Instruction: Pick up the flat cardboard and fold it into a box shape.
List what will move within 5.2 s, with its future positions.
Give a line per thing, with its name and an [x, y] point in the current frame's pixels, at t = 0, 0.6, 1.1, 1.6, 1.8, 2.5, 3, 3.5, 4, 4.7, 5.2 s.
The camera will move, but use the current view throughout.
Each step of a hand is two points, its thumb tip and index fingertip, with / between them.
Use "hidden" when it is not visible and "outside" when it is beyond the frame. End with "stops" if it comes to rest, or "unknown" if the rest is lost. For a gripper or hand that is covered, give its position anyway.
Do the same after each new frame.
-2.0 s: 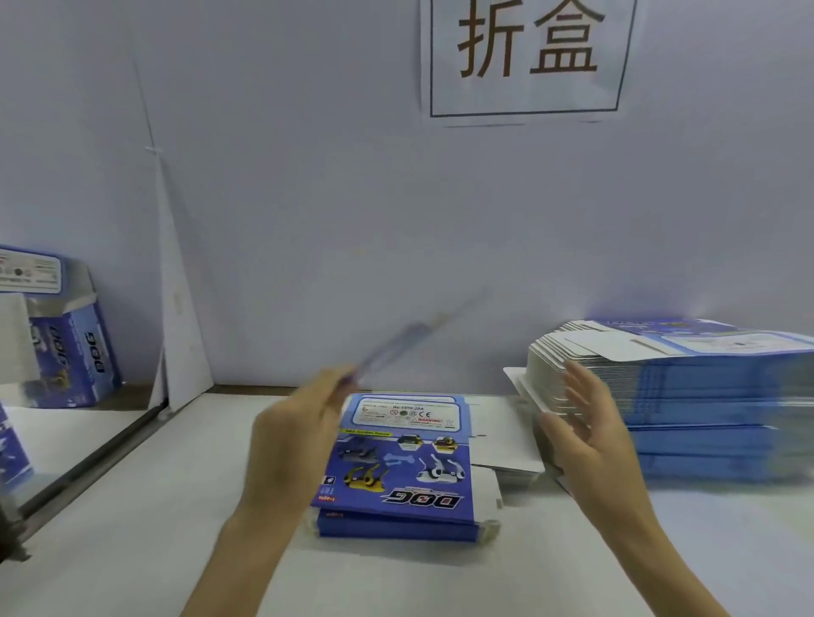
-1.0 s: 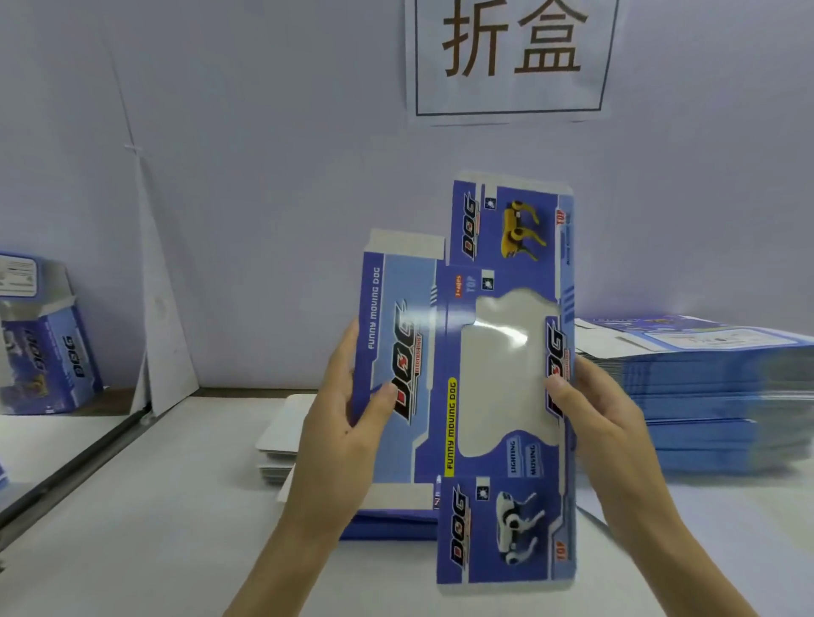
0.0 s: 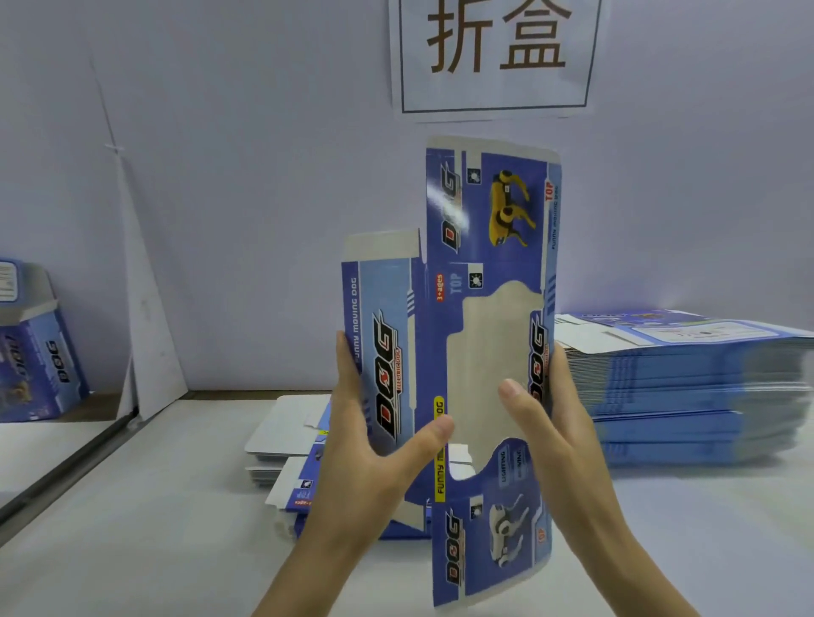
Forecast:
blue toy dog cardboard box: [464, 375] [436, 383] [438, 392] [441, 393] [441, 390] [468, 349] [437, 365] [458, 382] [446, 380] [466, 342] [415, 430]
left hand: [467, 416]/[350, 318] [415, 424]/[424, 405] [382, 401]/[385, 388] [383, 402]/[382, 391] [385, 402]/[381, 389] [431, 405]/[365, 319] [421, 434]/[399, 366] [427, 434]/[404, 369] [422, 444]/[400, 370] [421, 430]/[392, 351] [282, 402]/[324, 394]
right hand: [496, 384]/[520, 316] [498, 398]/[515, 346] [509, 406]/[497, 380] [508, 404]/[500, 378] [511, 405]/[497, 378] [498, 386]/[501, 358] [528, 390]/[508, 328] [480, 423]/[470, 372] [472, 434]/[466, 370] [472, 459]/[484, 360] [462, 449]/[492, 400]

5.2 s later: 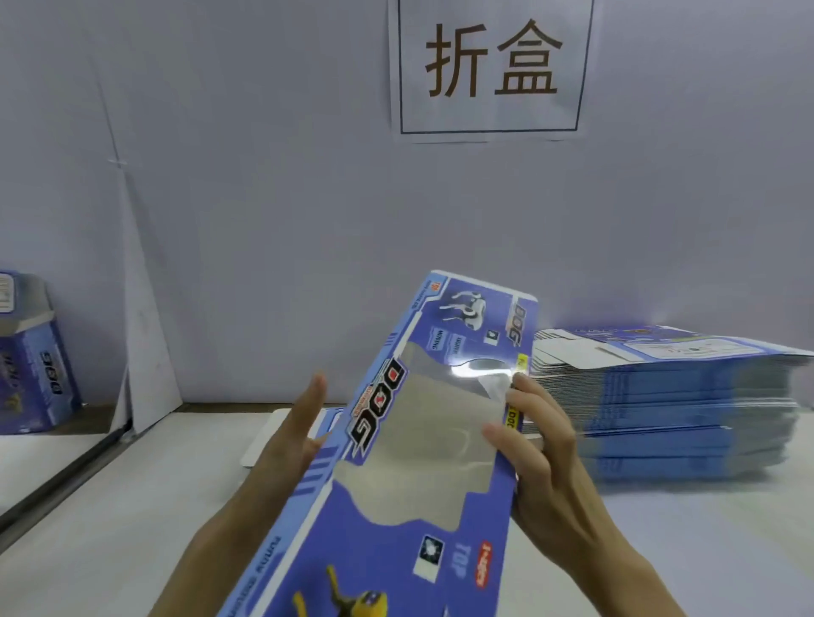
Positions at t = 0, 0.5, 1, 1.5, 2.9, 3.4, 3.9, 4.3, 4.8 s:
blue toy dog cardboard box: [413, 445] [423, 412] [395, 398] [452, 422] [469, 478] [460, 473] [457, 473] [442, 460] [453, 481]
left hand: [286, 419]/[322, 409] [393, 484]/[386, 417] [452, 430]/[389, 358] [390, 407]/[361, 346] [439, 525]/[421, 397] [408, 512]/[402, 384] [414, 521]/[404, 393] [401, 482]/[368, 346] [389, 450]/[368, 341]
right hand: [458, 464]/[488, 416] [474, 450]/[453, 387] [498, 448]/[443, 361] [485, 423]/[489, 350] [517, 460]/[536, 372] [506, 455]/[527, 381] [502, 454]/[522, 390] [495, 449]/[536, 344] [510, 436]/[499, 358]

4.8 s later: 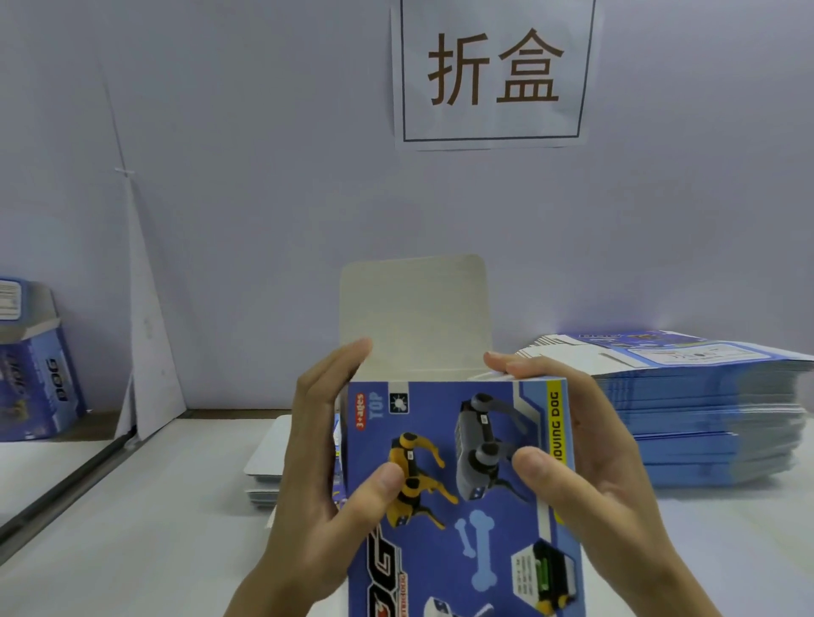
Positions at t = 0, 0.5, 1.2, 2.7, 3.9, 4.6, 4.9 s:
blue toy dog cardboard box: [458, 490] [472, 506] [485, 478] [474, 440] [440, 425] [433, 429] [431, 436]
left hand: [394, 458]/[373, 349] [392, 425]/[384, 463] [402, 420]/[393, 356] [482, 531]/[423, 356] [448, 526]/[431, 363] [437, 516]/[434, 364] [465, 529]/[451, 369]
right hand: [515, 445]/[503, 366] [540, 477]/[537, 430] [541, 439]/[560, 402] [553, 388]/[505, 378] [628, 352]/[591, 326] [579, 367]/[529, 373] [579, 370]/[533, 382]

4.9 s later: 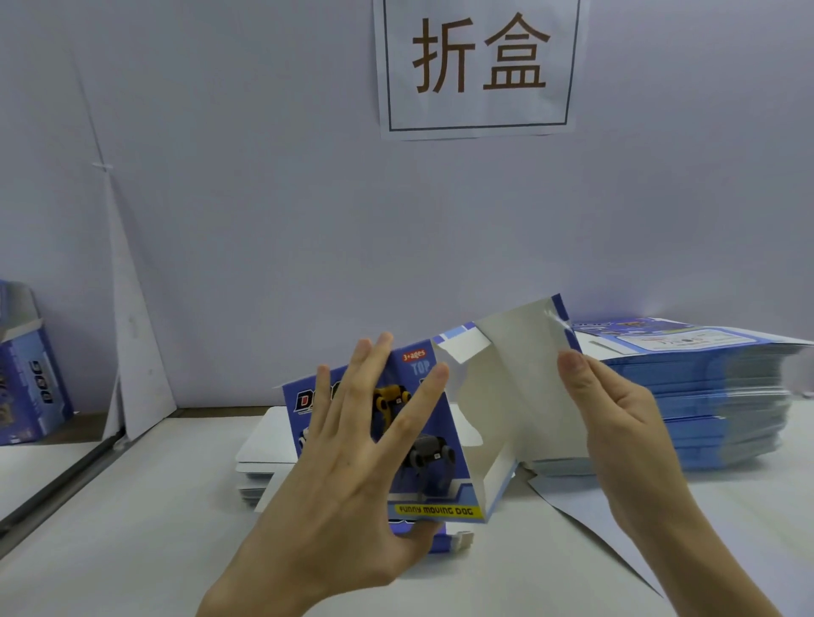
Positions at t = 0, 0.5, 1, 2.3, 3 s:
blue toy dog cardboard box: [420, 426] [411, 418] [380, 419] [478, 443] [458, 498]
left hand: [456, 518]/[438, 358] [443, 511]/[434, 364] [446, 509]/[425, 364] [413, 409]/[389, 311] [406, 420]/[397, 367]
right hand: [567, 356]/[521, 370] [554, 355]/[511, 363] [474, 414]/[455, 342] [582, 381]/[587, 335] [504, 401]/[517, 367]

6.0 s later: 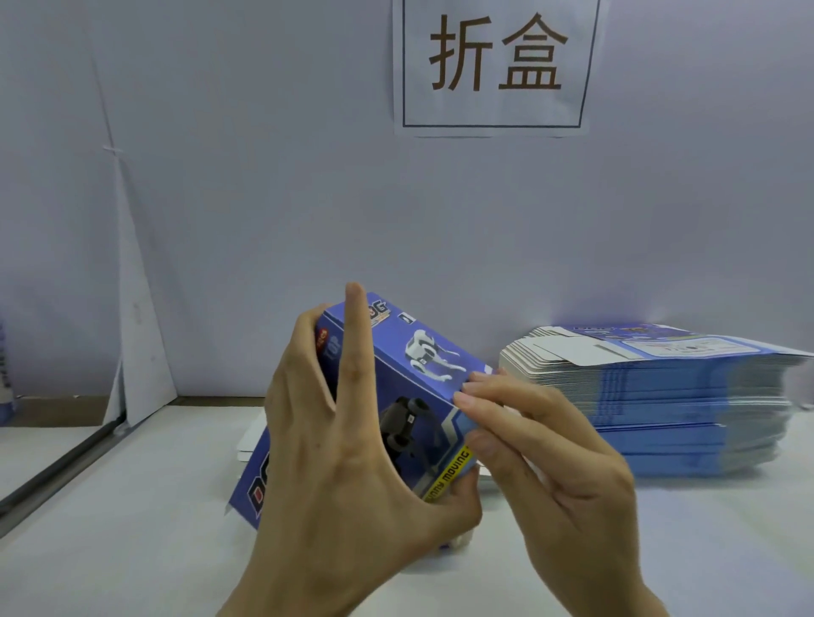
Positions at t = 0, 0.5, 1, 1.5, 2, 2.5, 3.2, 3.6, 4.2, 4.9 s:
blue toy dog cardboard box: hidden [452, 506] [477, 506] [491, 506] [493, 501] [452, 465] [432, 403] [452, 384] [414, 423] [420, 464]

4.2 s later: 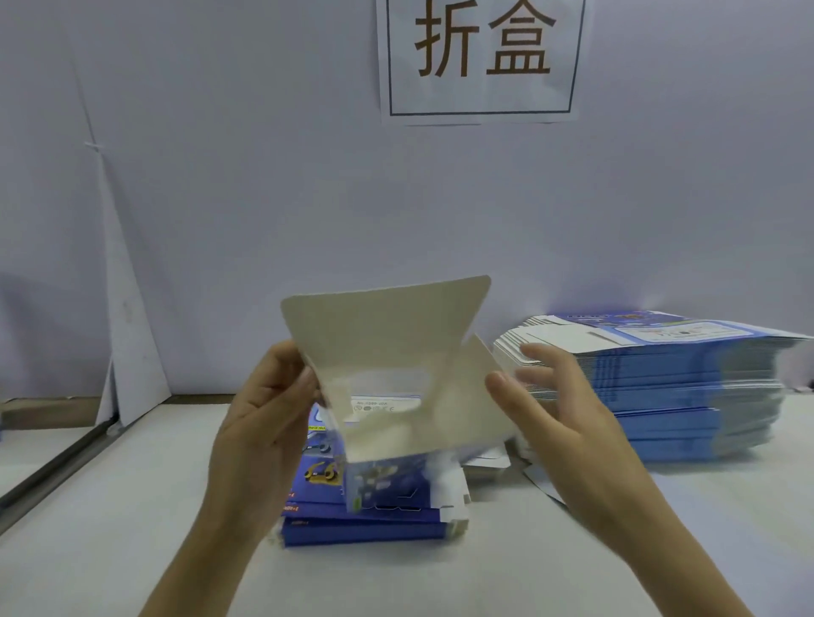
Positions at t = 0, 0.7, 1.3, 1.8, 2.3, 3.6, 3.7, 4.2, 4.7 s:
blue toy dog cardboard box: [401, 413] [408, 455] [409, 452] [394, 446] [387, 447] [402, 441] [407, 438] [466, 408] [423, 445]
left hand: [325, 374]/[339, 360] [390, 453]/[383, 361] [340, 402]/[365, 376] [338, 404]/[362, 377] [320, 387]/[354, 369] [325, 391]/[355, 370] [324, 385]/[357, 367] [404, 415]/[389, 358] [443, 486]/[382, 388]
right hand: [507, 383]/[497, 348] [485, 383]/[444, 385] [484, 401]/[451, 384] [488, 389]/[498, 345] [467, 432]/[467, 362] [460, 419]/[464, 368] [453, 432]/[477, 356] [429, 435]/[477, 371] [476, 431]/[475, 349]

